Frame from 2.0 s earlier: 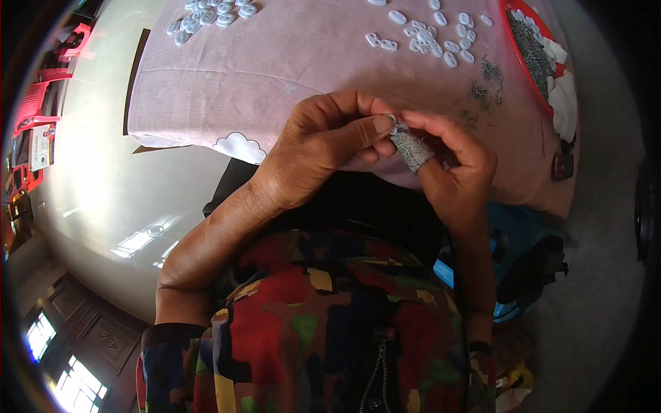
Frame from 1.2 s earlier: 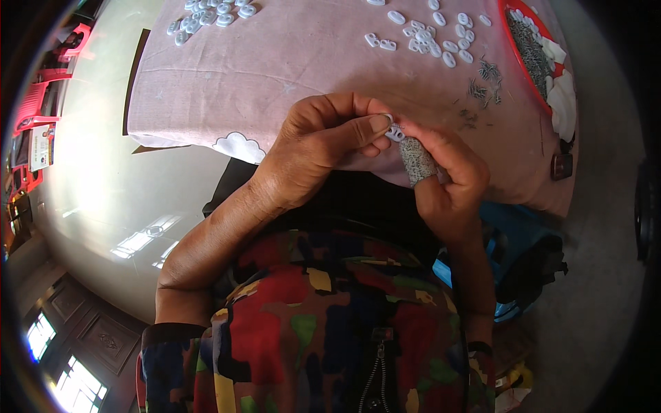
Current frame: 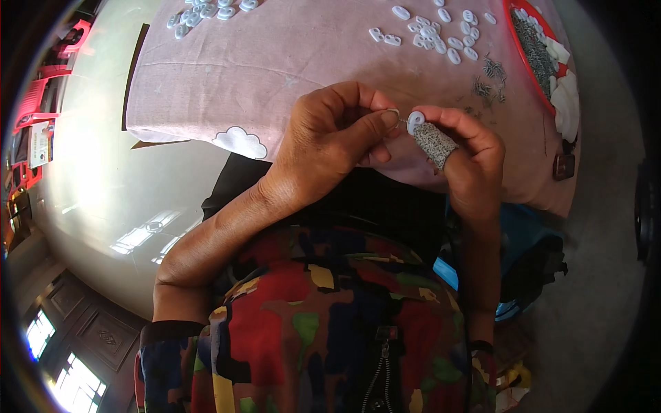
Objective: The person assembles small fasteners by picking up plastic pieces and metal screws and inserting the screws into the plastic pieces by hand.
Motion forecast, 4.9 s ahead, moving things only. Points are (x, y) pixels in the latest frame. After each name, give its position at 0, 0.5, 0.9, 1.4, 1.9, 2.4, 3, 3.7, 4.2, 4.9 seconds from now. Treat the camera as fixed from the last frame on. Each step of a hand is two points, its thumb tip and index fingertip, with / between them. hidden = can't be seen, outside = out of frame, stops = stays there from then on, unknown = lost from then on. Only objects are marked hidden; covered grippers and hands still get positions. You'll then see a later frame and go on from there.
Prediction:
white oval plastic shell: (415, 122) (409, 121) (407, 120) (397, 114) (409, 113) (404, 115) (405, 117) (409, 117) (411, 123) (410, 123)
left hand: (393, 116)/(395, 116) (392, 118)/(396, 115) (389, 115)/(395, 115) (382, 106)/(387, 113) (389, 109)/(397, 107) (389, 115)/(395, 111) (395, 113)/(400, 109) (395, 104)/(400, 110) (397, 111)/(401, 121) (398, 114)/(402, 121)
right hand: (424, 133)/(419, 113) (422, 133)/(413, 112) (423, 132)/(413, 109) (418, 123)/(401, 99) (425, 125)/(411, 102) (424, 126)/(406, 103) (431, 125)/(410, 96) (417, 135)/(407, 89) (426, 140)/(409, 95) (423, 133)/(417, 109)

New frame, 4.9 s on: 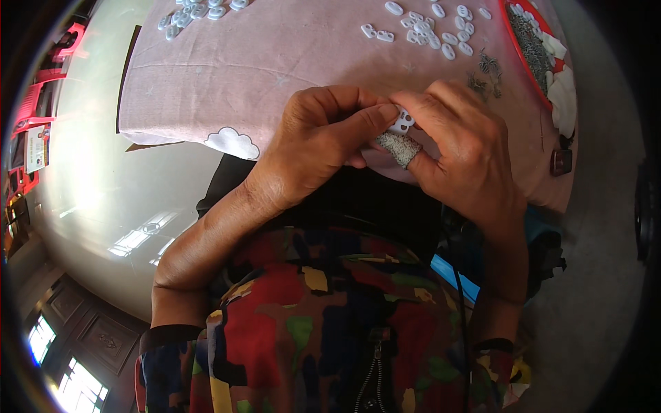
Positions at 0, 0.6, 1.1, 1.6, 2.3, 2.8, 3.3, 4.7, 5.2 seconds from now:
white oval plastic shell: (404, 121) (402, 125) (400, 127) (401, 130) (348, 71) (308, 36) outside stops
white two-hole plastic insert: (368, 31) (368, 31) (368, 31) (368, 31) (368, 31) (368, 31) (368, 31) (400, 98) (403, 106)
left hand: (391, 111)/(395, 119) (391, 115)/(391, 123) (390, 117)/(392, 123) (391, 122)/(394, 127) (386, 125)/(390, 130) (290, 41)/(297, 41) (234, 24)/(241, 5) (394, 97)/(400, 88) (399, 109)/(404, 98)
right hand: (418, 131)/(410, 106) (405, 128)/(417, 111) (412, 128)/(418, 119) (412, 129)/(418, 120) (411, 128)/(413, 125) (458, 110)/(456, 94) (473, 104)/(466, 83) (454, 124)/(439, 97) (442, 128)/(425, 105)

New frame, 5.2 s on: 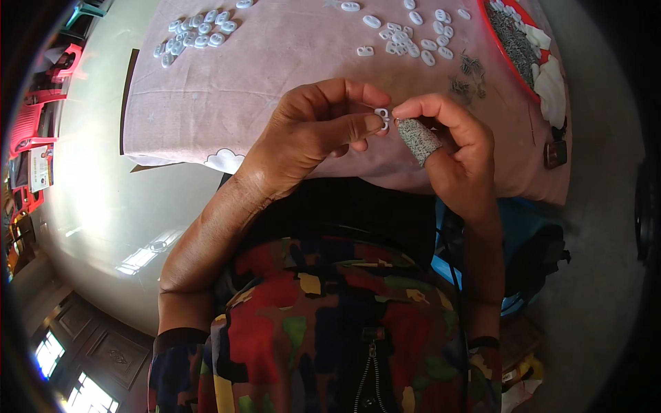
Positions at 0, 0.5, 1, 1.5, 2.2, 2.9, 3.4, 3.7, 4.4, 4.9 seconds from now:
white two-hole plastic insert: (382, 119) (381, 120) (382, 122) (383, 129) (378, 126) (375, 130) (364, 115) (366, 112) (369, 113) (375, 124)
small metal spring: hidden (392, 123) (392, 123) (390, 125) (387, 127) (380, 118) (374, 112) (378, 111) (381, 111) (386, 123)
white oval plastic shell: (428, 58) (428, 58) (428, 58) (428, 58) (428, 58) (428, 58) (423, 59) (412, 92) (403, 117) (400, 126)
left hand: (379, 121)/(384, 110) (380, 127)/(385, 113) (381, 128)/(388, 114) (381, 132)/(388, 120) (378, 132)/(385, 119) (376, 127)/(382, 118) (359, 108)/(365, 101) (360, 106)/(369, 100) (364, 111)/(370, 101) (374, 123)/(378, 110)
right hand: (424, 135)/(404, 115) (422, 139)/(405, 116) (415, 141)/(407, 119) (405, 142)/(406, 123) (405, 138)/(402, 125) (402, 139)/(395, 126) (444, 77)/(432, 54) (432, 109)/(418, 88) (414, 120)/(404, 108) (408, 131)/(402, 117)

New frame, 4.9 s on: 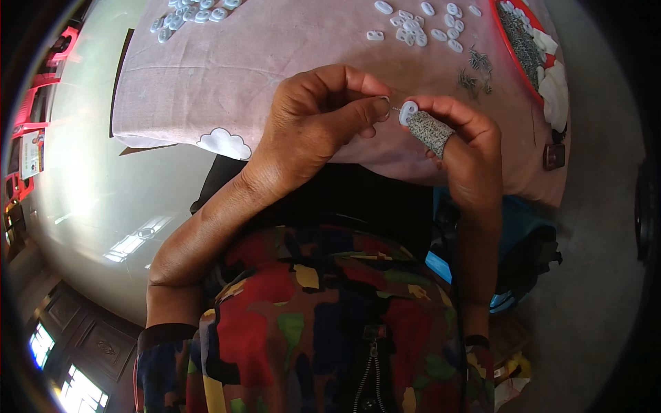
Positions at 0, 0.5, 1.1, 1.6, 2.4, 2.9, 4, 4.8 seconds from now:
white oval plastic shell: (408, 113) (406, 113) (401, 111) (401, 110) (399, 110) stops
left hand: (383, 106)/(387, 94) (384, 108)/(387, 96) (384, 110)/(389, 98) (382, 106)/(387, 97) (381, 108)/(389, 98) (379, 104)/(385, 97) (389, 96)/(393, 106) (387, 98)/(392, 108)
right hand: (416, 119)/(410, 104) (416, 121)/(409, 105) (414, 119)/(406, 100) (414, 118)/(406, 100) (418, 120)/(402, 100) (411, 111)/(398, 92) (409, 121)/(398, 78) (415, 117)/(404, 95)

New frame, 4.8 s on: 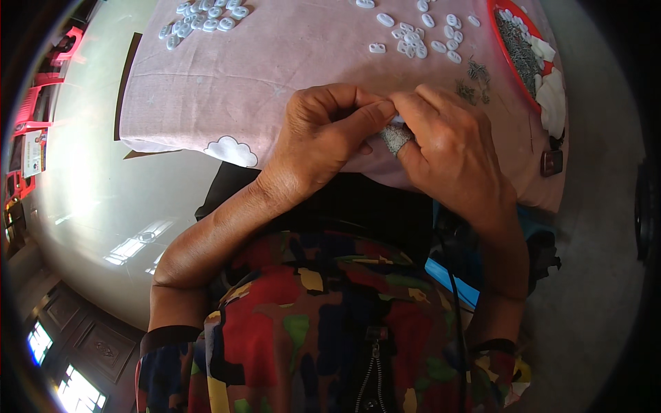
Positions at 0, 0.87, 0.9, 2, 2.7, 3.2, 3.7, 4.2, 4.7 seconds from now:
white oval plastic shell: (398, 120) hidden hidden hidden (393, 112) (386, 98) (263, 28) stops
white two-hole plastic insert: (377, 47) (377, 47) (377, 47) (377, 47) (377, 47) (377, 47) (377, 47) (378, 63) (380, 80)
left hand: (389, 111)/(393, 120) (386, 116)/(388, 122) (386, 116)/(388, 121) (382, 110)/(386, 114) (377, 103)/(384, 110) (363, 90)/(372, 96) (226, 23)/(221, 8) (371, 79)/(384, 72) (370, 92)/(378, 78)
right hand: (415, 129)/(405, 108) (404, 124)/(411, 123) (404, 124)/(410, 123) (403, 117)/(408, 111) (404, 118)/(412, 114) (420, 122)/(418, 92) (471, 116)/(463, 89) (473, 127)/(461, 100) (463, 124)/(454, 100)

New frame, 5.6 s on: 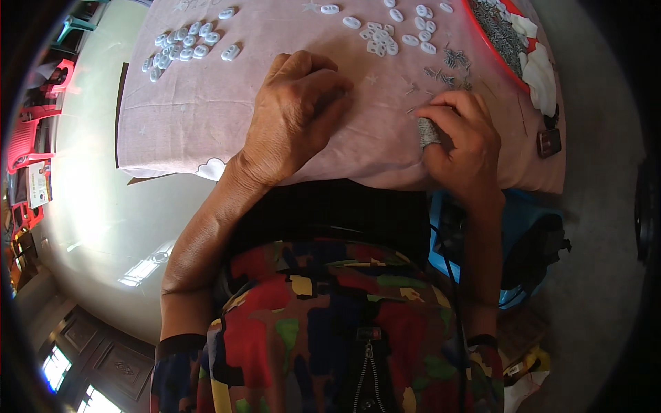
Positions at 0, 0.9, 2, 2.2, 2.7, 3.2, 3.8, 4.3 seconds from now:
white two-hole plastic insert: hidden hidden (352, 116) (357, 123) (372, 133) stops
left hand: (340, 101)/(345, 87) (349, 110)/(351, 102) (346, 117)/(355, 106) (352, 124)/(359, 114) (367, 135)/(373, 123) (369, 138)/(376, 123) stops
right hand: (442, 134)/(427, 111) (436, 132)/(425, 118) (433, 170)/(425, 155) (425, 160)/(411, 142) (394, 148)/(387, 134) (396, 153)/(395, 137) (402, 154)/(398, 136) (405, 157)/(395, 137)

